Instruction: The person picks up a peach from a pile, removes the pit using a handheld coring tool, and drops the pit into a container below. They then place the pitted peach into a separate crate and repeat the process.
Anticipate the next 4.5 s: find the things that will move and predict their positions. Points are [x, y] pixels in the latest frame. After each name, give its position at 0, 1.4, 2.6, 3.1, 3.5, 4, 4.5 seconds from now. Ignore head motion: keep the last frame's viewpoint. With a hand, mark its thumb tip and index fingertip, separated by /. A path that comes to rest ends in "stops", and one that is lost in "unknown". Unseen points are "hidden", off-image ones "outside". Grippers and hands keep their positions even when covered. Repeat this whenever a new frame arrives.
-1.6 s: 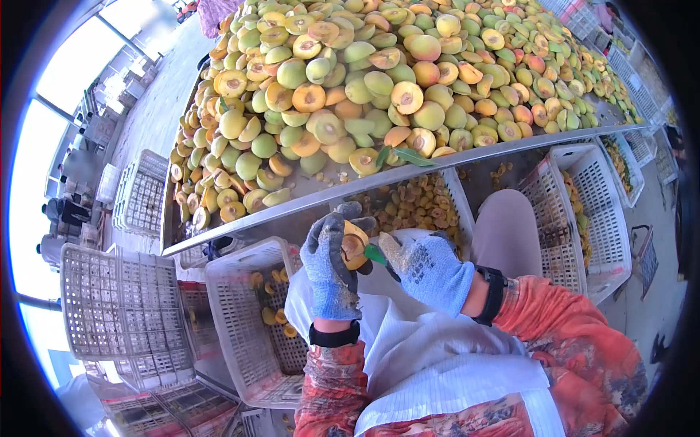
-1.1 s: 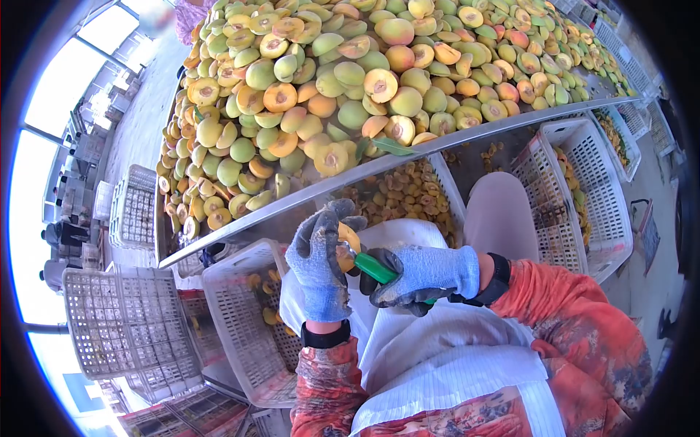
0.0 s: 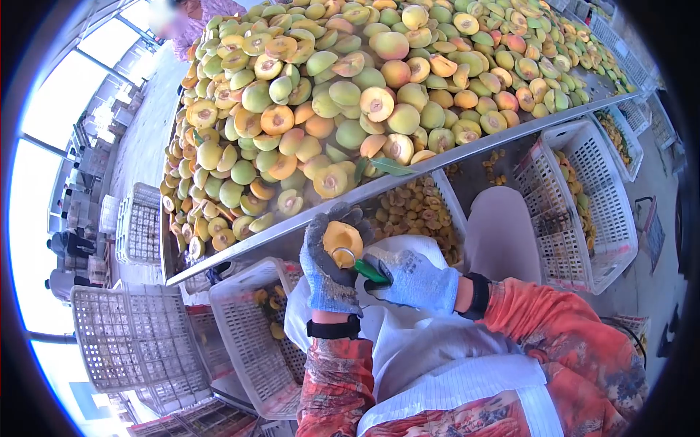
green-handled coring tool: [369, 271] [356, 273] [397, 263] [408, 246] [427, 180] [365, 237] [403, 220]
yellow-green peach half: [330, 180] [330, 270] [373, 244] [397, 223] [364, 196] [352, 215] hidden
left hand: [312, 220]/[335, 211] [304, 253]/[317, 230] [351, 222]/[355, 219] [391, 190]/[401, 198] [340, 175]/[357, 167] [334, 195]/[351, 185] [279, 206]/[261, 195]
right hand: [374, 284]/[368, 265] [363, 292]/[367, 269] [399, 290]/[388, 277] [417, 271]/[400, 266] [430, 197]/[421, 187] [384, 259]/[373, 227] [407, 238]/[407, 219]

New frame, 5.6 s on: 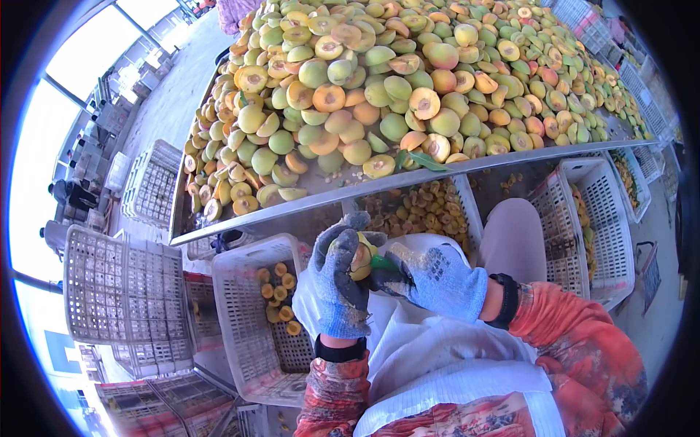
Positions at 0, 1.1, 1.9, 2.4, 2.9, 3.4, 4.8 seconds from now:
green-handled coring tool: [381, 263] [400, 289] [396, 294] [401, 276] [410, 264] [430, 239] [422, 224]
yellow-green peach half: [360, 257] [375, 284] [376, 282] [376, 258] [391, 242] [414, 213] hidden
left hand: [344, 236]/[355, 219] [364, 265]/[370, 248] [355, 266]/[363, 249] [359, 237]/[368, 228] [378, 219]/[385, 215] [407, 185]/[414, 192] [271, 242]/[264, 235]
right hand: [388, 285]/[389, 259] [401, 300]/[400, 303] [394, 313]/[396, 304] [409, 290]/[408, 275] [414, 292]/[411, 284] [439, 258]/[419, 262] [414, 241]/[422, 220]

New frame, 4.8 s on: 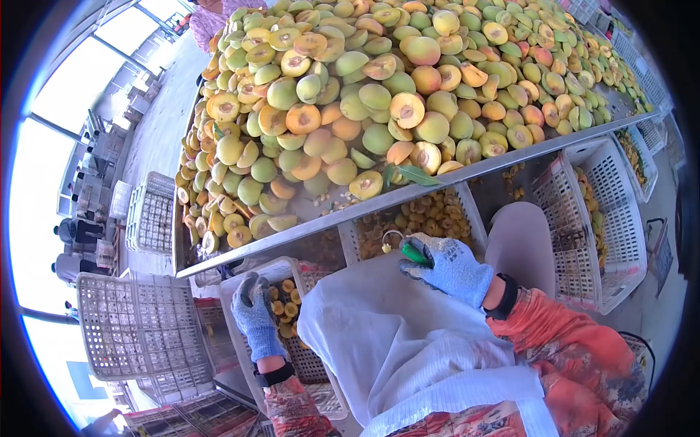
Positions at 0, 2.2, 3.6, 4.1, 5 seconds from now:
green-handled coring tool: [412, 252] [386, 296] [420, 234] [436, 231] [394, 287]
yellow-green peach half: [366, 185] [365, 279] [304, 239] hidden hidden
yellow peach half: [341, 172] [341, 172] [341, 172] [342, 170] [368, 281]
left hand: [264, 281]/[256, 274] [343, 270]/[350, 254] [280, 224]/[287, 214] [357, 175]/[328, 161] [352, 268]/[360, 255]
right hand: [405, 271]/[413, 247] [379, 310]/[386, 298] [427, 250]/[427, 228] [433, 249]/[436, 225] [415, 304]/[407, 276]

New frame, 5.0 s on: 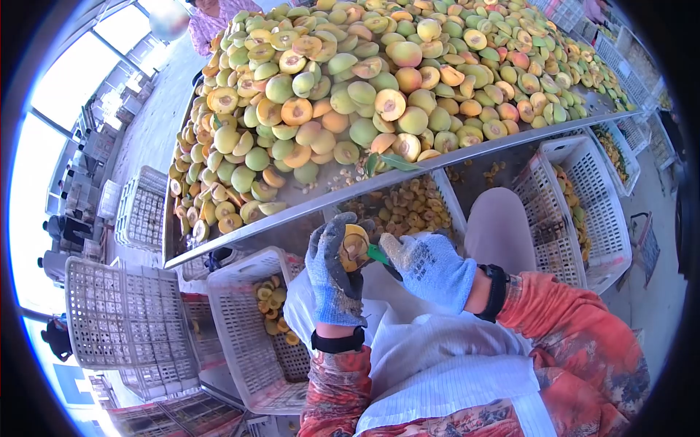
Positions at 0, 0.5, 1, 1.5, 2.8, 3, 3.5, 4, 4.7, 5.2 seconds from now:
green-handled coring tool: [377, 255] [376, 271] [388, 260] [391, 262] [371, 221] [362, 243] [408, 208] [406, 204] [363, 240] [371, 267]
yellow peach half: [353, 247] [355, 246] [363, 238] [375, 239] [351, 215] [346, 219] hidden hidden hidden hidden
orange peach half: [297, 156] [297, 156] [297, 156] [297, 156] [297, 156] [297, 156] [298, 153] [298, 174] [338, 232] [353, 249]
left hand: [339, 227]/[346, 219] [341, 243]/[334, 228] [341, 230]/[340, 217] [354, 221]/[354, 213] [336, 198]/[345, 191] [327, 203]/[338, 196] [303, 163]/[283, 134] [302, 168]/[298, 160] [309, 223]/[326, 207] [328, 239]/[331, 220]
right hand: [398, 271]/[390, 243] [381, 284]/[377, 266] [390, 288]/[384, 279] [395, 289]/[394, 282] [388, 231]/[376, 203] [381, 254]/[365, 226] [405, 223]/[405, 197] [403, 222]/[404, 187] [369, 258]/[372, 225] [372, 297]/[375, 262]

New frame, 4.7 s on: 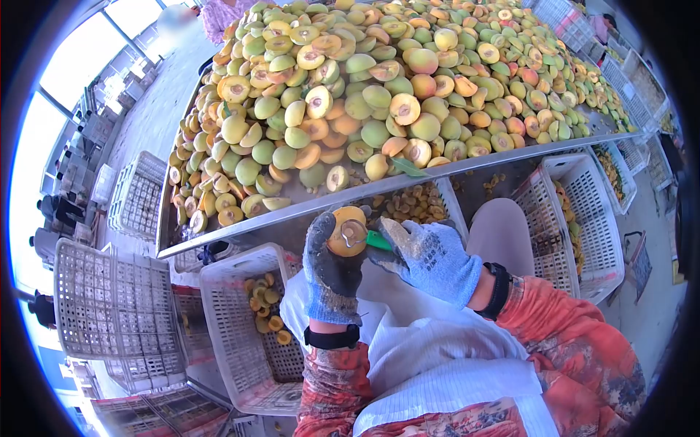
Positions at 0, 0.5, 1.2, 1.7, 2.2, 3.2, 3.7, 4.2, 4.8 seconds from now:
green-handled coring tool: [377, 240] [384, 268] [404, 232] [383, 267] [377, 272] [399, 290] [394, 281] [398, 277] [416, 247]
orange peach half: [348, 232] [367, 247] [359, 225] [362, 261] [362, 264] [382, 275] [378, 263] [378, 260] [380, 221]
left hand: [325, 219]/[340, 204] [346, 236]/[348, 217] [353, 226]/[353, 207] [374, 255]/[361, 232] [350, 250]/[355, 234] [372, 256]/[381, 247] [369, 239]/[372, 234] [373, 241]/[371, 229] [379, 206]/[377, 194]
right hand: [382, 259]/[388, 225] [384, 298]/[389, 263] [400, 247]/[398, 251] [389, 283]/[393, 254] [393, 284]/[386, 255] [397, 311]/[396, 297] [406, 303]/[403, 281] [412, 301]/[404, 290] [421, 268]/[406, 263]

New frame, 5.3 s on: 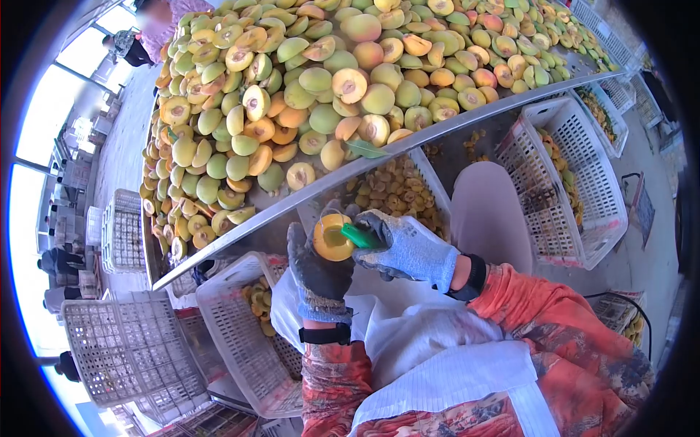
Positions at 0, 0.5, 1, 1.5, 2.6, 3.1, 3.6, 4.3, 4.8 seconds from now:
green-handled coring tool: [358, 235] [343, 264] [345, 269] [399, 213] [337, 316] [349, 289] [356, 280] [350, 270] [361, 241]
orange peach half: [334, 237] [317, 256] [254, 288] hidden hidden hidden hidden hidden hidden
yellow-green peach half: [301, 176] [301, 176] [301, 176] [307, 164] [311, 306] [326, 280] [324, 263] [324, 247] [318, 217]
left hand: [356, 238]/[337, 208] [281, 238]/[308, 218] [237, 269]/[243, 252] [314, 168]/[295, 153] [283, 290]/[299, 264] [298, 268]/[303, 245] [297, 237]/[306, 231] [298, 223]/[307, 213] [293, 194]/[320, 189]
right hand: [360, 252]/[359, 229] [369, 274]/[357, 253] [350, 297]/[347, 276] [398, 228]/[403, 202] [347, 339]/[340, 315] [360, 313]/[351, 294] [364, 302]/[355, 276] [359, 289]/[349, 269] [372, 264]/[353, 269]

